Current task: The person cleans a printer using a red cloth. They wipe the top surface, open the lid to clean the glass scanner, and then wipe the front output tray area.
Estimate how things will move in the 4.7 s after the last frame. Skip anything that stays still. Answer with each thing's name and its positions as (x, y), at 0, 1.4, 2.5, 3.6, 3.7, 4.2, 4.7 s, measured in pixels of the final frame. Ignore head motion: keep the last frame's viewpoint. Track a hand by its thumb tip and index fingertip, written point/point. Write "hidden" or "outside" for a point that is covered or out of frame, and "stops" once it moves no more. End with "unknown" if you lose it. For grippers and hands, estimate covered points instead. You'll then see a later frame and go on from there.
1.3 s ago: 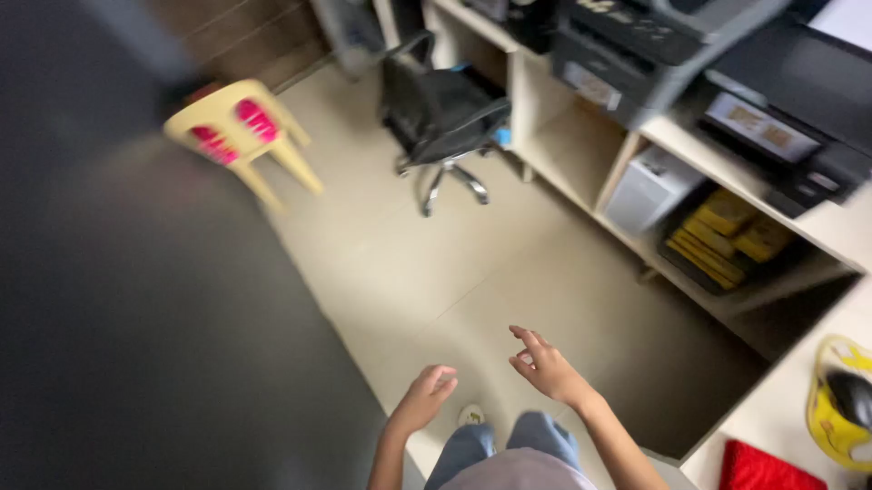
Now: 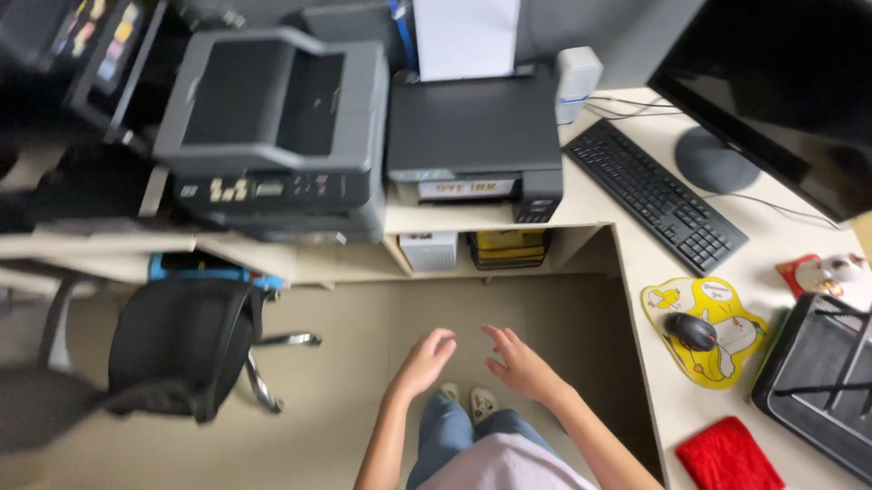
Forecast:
red cloth: (729, 460) (709, 466) (531, 323) (561, 74) (551, 53) (545, 57) (532, 56)
left hand: (453, 343)/(451, 335) (649, 445)/(645, 426) (520, 338)/(520, 312) (498, 135)/(501, 134) (498, 130)/(496, 122) (496, 120)/(494, 100) (486, 113)/(486, 96)
right hand: (486, 363)/(484, 327) (670, 479)/(683, 488) (552, 344)/(563, 326) (562, 108)/(581, 78) (553, 90)/(563, 63) (537, 99)/(539, 99) (550, 83)/(540, 82)

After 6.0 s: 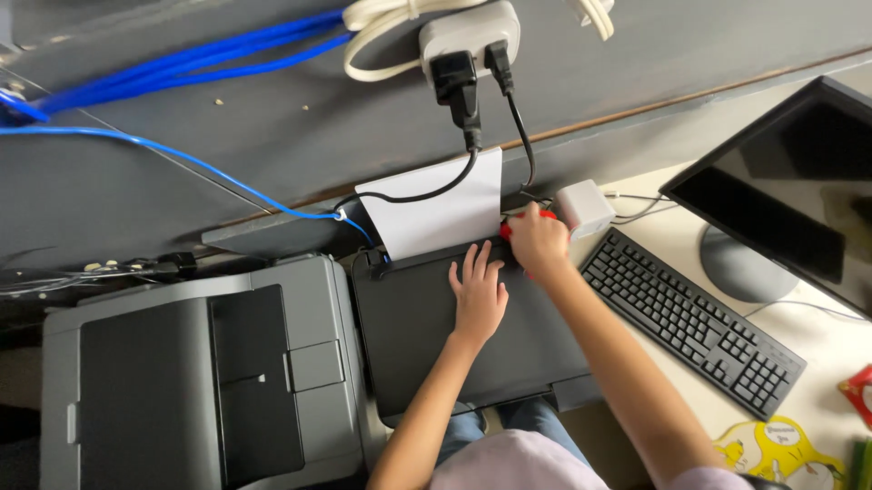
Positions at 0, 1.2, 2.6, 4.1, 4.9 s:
red cloth: (529, 226) (453, 251) (395, 274) (372, 280) (370, 290)
left hand: (501, 286)/(500, 265) (422, 300)/(411, 285) (389, 309)/(364, 292) (397, 354)/(359, 334) (381, 365)/(350, 347)
right hand: (521, 233)/(522, 229) (446, 262)/(449, 257) (374, 282)/(380, 269) (367, 297)/(346, 277) (361, 308)/(342, 291)

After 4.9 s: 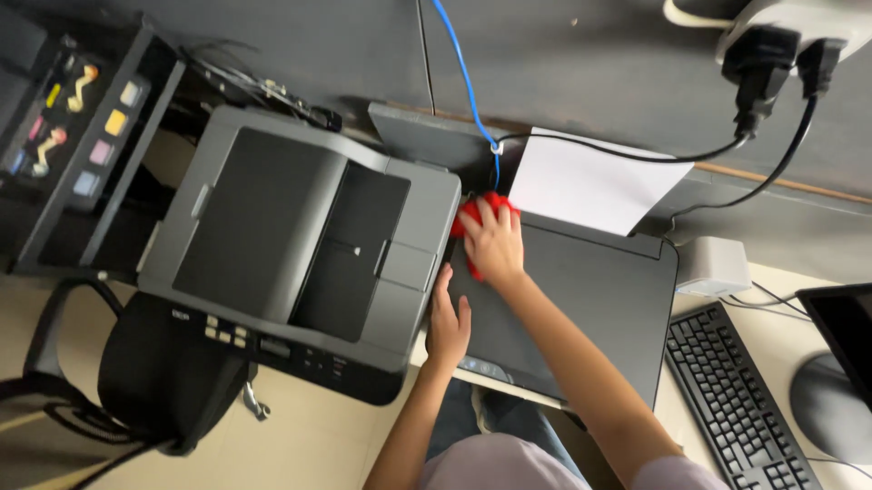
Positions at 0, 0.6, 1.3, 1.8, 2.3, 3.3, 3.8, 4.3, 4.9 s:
red cloth: (485, 227) (466, 314) (492, 350) (477, 326) (592, 352) (579, 271) (562, 303) (553, 317) (583, 335)
left hand: (463, 298)/(445, 267) (440, 351)/(427, 325) (437, 351)/(425, 325) (457, 357)/(446, 331) (499, 329)/(501, 307) (507, 325)/(500, 298) (548, 304)/(528, 288) (553, 305)/(543, 277) (570, 323)/(581, 285)
right hand: (467, 238)/(461, 215) (464, 344)/(445, 322) (483, 385)/(462, 367) (453, 354)/(440, 332) (579, 366)/(568, 341) (536, 278)/(567, 236) (542, 333)/(566, 287) (586, 332)/(581, 326) (608, 330)/(636, 301)

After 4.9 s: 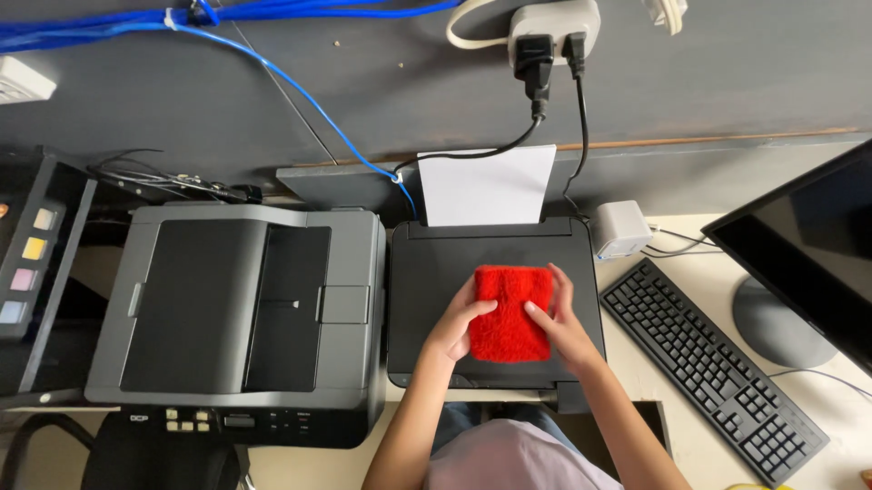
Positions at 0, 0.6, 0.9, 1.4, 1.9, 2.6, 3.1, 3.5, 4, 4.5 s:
red cloth: (512, 313) (477, 299) (471, 280) (471, 261) (494, 259) (492, 261) (439, 263) (510, 270) (578, 268) (561, 266)
left hand: (493, 305)/(497, 270) (457, 301)/(432, 273) (431, 302)/(418, 278) (430, 300)/(410, 276) (430, 300)/(411, 276) (429, 300)/(410, 276) (425, 300)/(403, 279) (434, 299)/(413, 277) (510, 317)/(505, 287) (522, 322)/(518, 285)
right hand: (531, 301)/(549, 270) (504, 294)/(523, 256) (436, 306)/(439, 266) (440, 275)/(445, 238) (450, 273)/(467, 240) (459, 262)/(463, 227) (408, 268)/(410, 230) (481, 258)/(489, 226) (555, 250)/(577, 223) (525, 267)/(540, 232)

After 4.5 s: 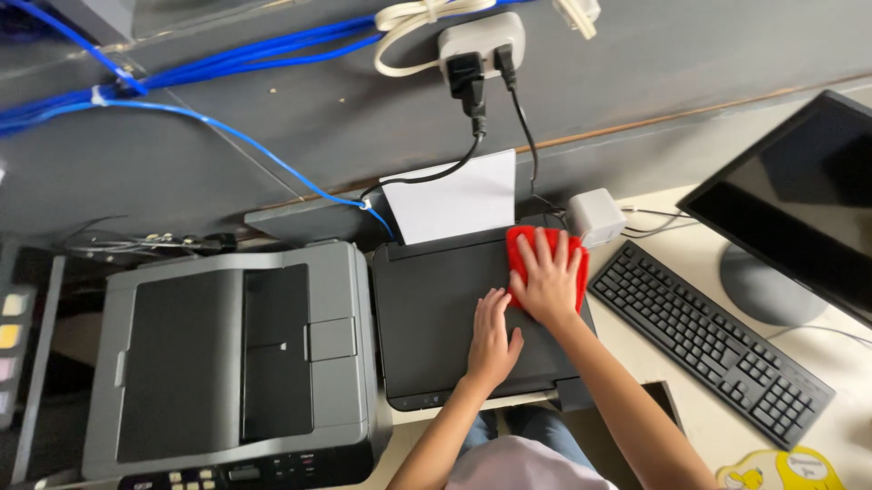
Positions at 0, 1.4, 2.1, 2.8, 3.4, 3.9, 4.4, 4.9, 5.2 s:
red cloth: (546, 267) (569, 316) (462, 350) (535, 344) (434, 365) (577, 343) (583, 368) (589, 366) (587, 377)
left hand: (517, 329)/(507, 294) (486, 341)/(489, 321) (420, 356)/(405, 335) (419, 368)/(407, 338) (429, 405)/(420, 373) (527, 384)/(524, 360) (557, 377)/(553, 362) (561, 383)/(551, 352) (566, 394)/(554, 355)
right hand: (512, 274)/(520, 237) (533, 319)/(547, 279) (425, 370)/(426, 326) (493, 352)/(508, 310) (412, 392)/(393, 354) (545, 365)/(551, 322) (556, 395)/(558, 366) (548, 378)/(580, 349) (565, 376)/(611, 370)

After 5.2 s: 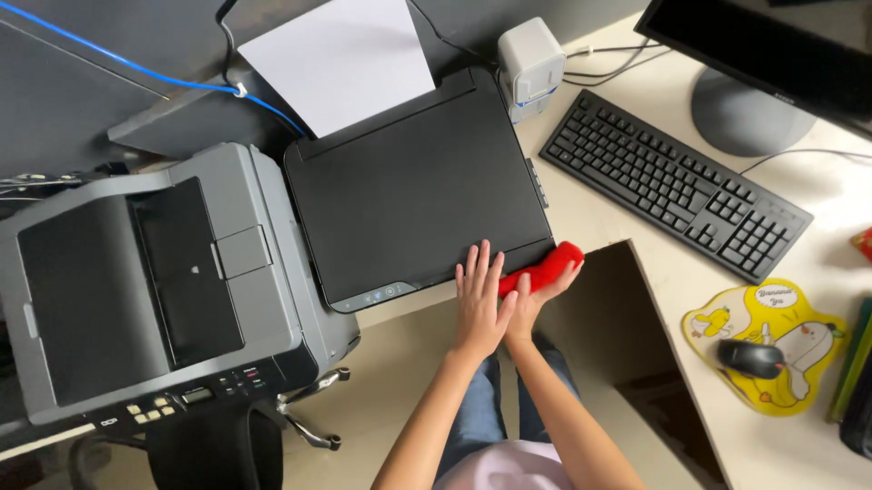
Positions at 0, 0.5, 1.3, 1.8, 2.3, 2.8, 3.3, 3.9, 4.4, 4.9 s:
red cloth: (542, 269) (541, 277) (540, 295) (495, 297) (471, 300) (518, 297) (450, 328) (477, 306) (513, 297) (485, 305)
black printer scanner lid: (417, 195) (417, 195) (417, 195) (417, 195) (404, 197) (400, 205) (403, 207) (407, 204) (404, 202) (391, 209)
left hand: (514, 292)/(498, 252) (513, 296)/(501, 255) (431, 320)/(430, 302) (425, 279)/(421, 267) (417, 279)/(409, 278) (412, 277)/(401, 277) (413, 283)/(403, 282) (420, 280)/(407, 280) (420, 282)/(408, 283) (397, 268)/(380, 272)
right hand: (520, 273)/(568, 258) (566, 273)/(541, 250) (524, 312)/(518, 274) (472, 314)/(457, 280) (446, 306)/(441, 290) (488, 289)/(490, 259) (400, 324)/(402, 300) (457, 306)/(452, 277) (482, 301)/(483, 267) (480, 321)/(477, 270)

